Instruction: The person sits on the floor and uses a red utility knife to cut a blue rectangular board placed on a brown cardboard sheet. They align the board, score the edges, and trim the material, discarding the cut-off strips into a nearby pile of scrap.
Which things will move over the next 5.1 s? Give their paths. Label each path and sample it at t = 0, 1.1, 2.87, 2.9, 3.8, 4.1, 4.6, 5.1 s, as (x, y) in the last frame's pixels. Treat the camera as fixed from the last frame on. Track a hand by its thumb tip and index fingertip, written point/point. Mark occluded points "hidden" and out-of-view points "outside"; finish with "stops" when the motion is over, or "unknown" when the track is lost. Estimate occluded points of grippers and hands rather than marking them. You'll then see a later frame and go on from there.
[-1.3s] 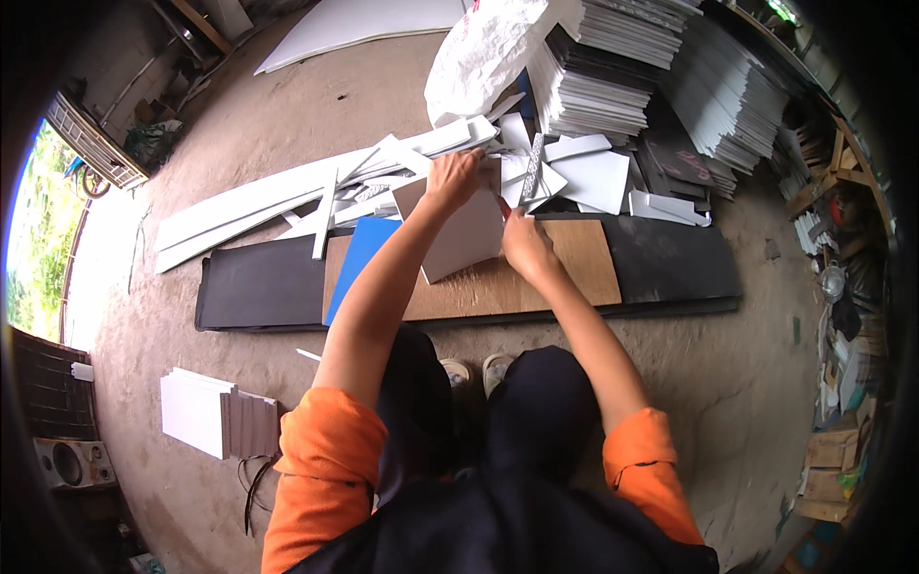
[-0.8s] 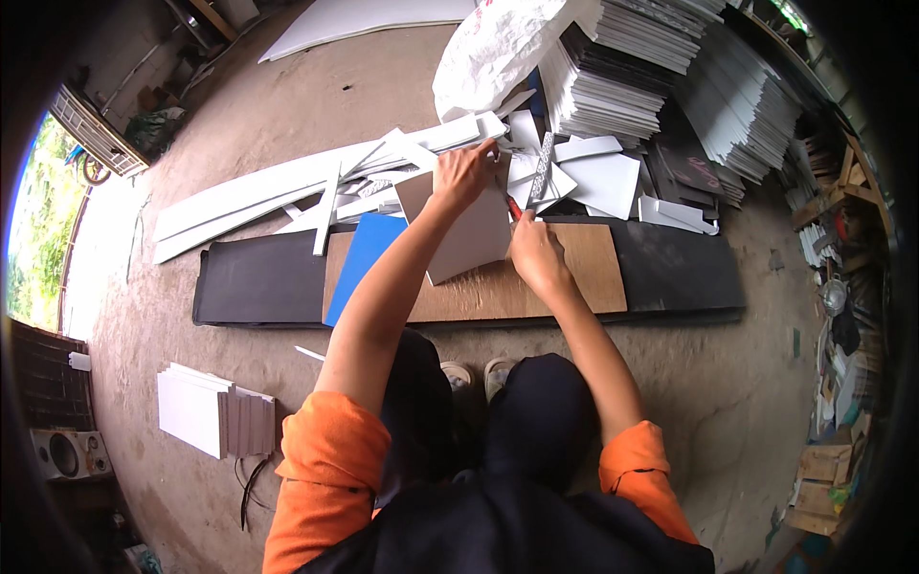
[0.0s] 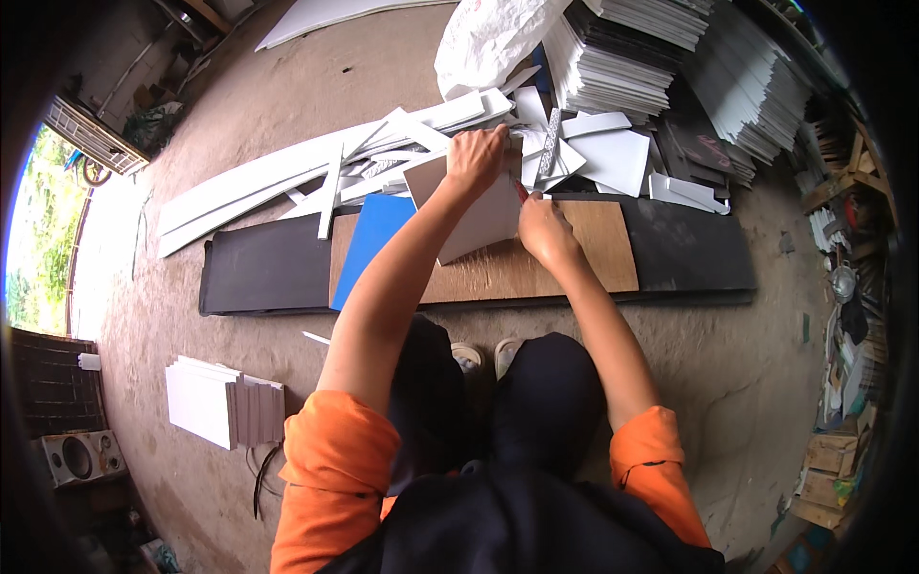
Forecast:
white rectangular board: (474, 210) (473, 211) (472, 209) (471, 209) (465, 182) (468, 176) (471, 188) (413, 203)
red utility knife: (521, 192) (515, 196) (519, 255) (518, 255) (507, 226) (510, 232) (516, 247) (549, 220)
left hand: (503, 148)/(500, 138) (510, 158)/(501, 144) (513, 160)/(497, 140) (513, 160)/(496, 140) (505, 134)/(492, 119) (495, 125)/(485, 114) (492, 136)/(484, 124) (372, 136)/(355, 138)
right hand: (532, 210)/(538, 210) (518, 210)/(525, 213) (523, 267)/(528, 268) (524, 268)/(528, 268) (516, 241)/(519, 241) (516, 244)/(519, 245) (518, 262)/(526, 259) (556, 230)/(562, 221)

